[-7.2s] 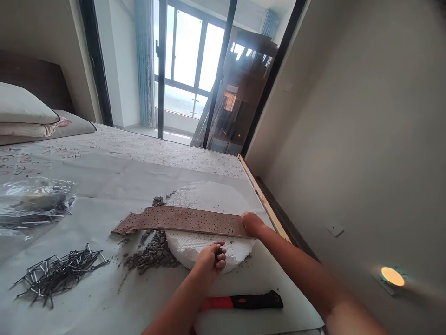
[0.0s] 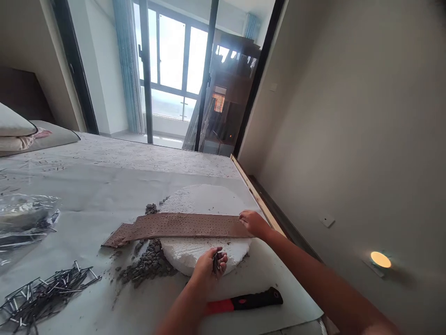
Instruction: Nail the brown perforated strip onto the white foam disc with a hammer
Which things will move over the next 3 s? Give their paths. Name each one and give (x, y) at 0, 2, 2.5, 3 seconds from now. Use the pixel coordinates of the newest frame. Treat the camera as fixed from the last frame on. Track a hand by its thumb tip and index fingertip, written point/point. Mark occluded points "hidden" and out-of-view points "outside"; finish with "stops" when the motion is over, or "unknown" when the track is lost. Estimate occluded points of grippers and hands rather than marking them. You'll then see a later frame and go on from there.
right hand: (239, 225)/(238, 226) (245, 226)/(237, 216) stops

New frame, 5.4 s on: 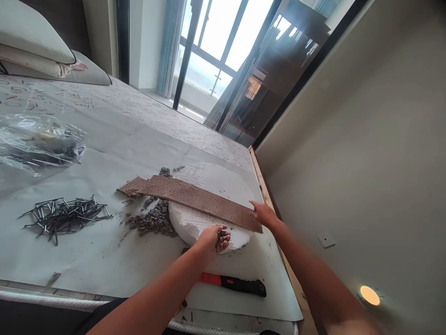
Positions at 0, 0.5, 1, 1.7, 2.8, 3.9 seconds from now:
handful of dark nails: (221, 239) (219, 240) hidden hidden (132, 248) (128, 257)
right hand: (253, 212)/(249, 202) (255, 210)/(247, 206) (238, 259)/(229, 234) (201, 317)/(194, 295) (226, 292)/(221, 282) (226, 300)/(225, 288)

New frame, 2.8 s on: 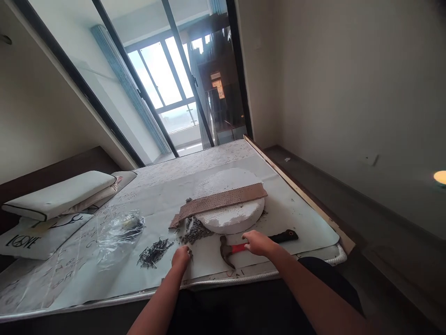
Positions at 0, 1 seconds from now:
left hand: (185, 255)/(189, 253) (185, 245)/(186, 243)
right hand: (247, 247)/(244, 244) (255, 253)/(255, 247)

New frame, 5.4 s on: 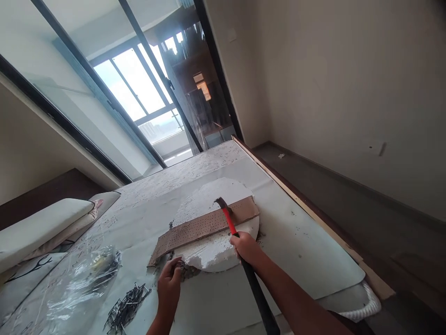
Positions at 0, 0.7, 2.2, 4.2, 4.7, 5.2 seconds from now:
red and black claw hammer: (239, 245) (249, 248) (237, 242) (237, 237) stops
left hand: (177, 269)/(180, 261) (171, 319)/(172, 323) (231, 202)/(229, 212) (232, 207)/(228, 216) unknown

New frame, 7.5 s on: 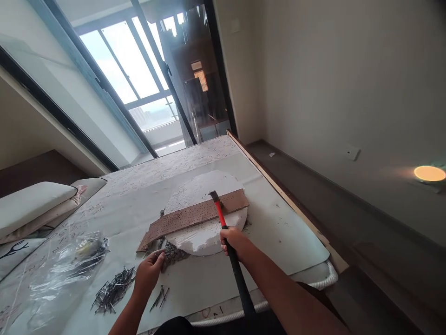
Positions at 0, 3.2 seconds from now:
red and black claw hammer: (228, 238) (228, 221)
right hand: (219, 238)/(222, 235) (219, 224)/(224, 224)

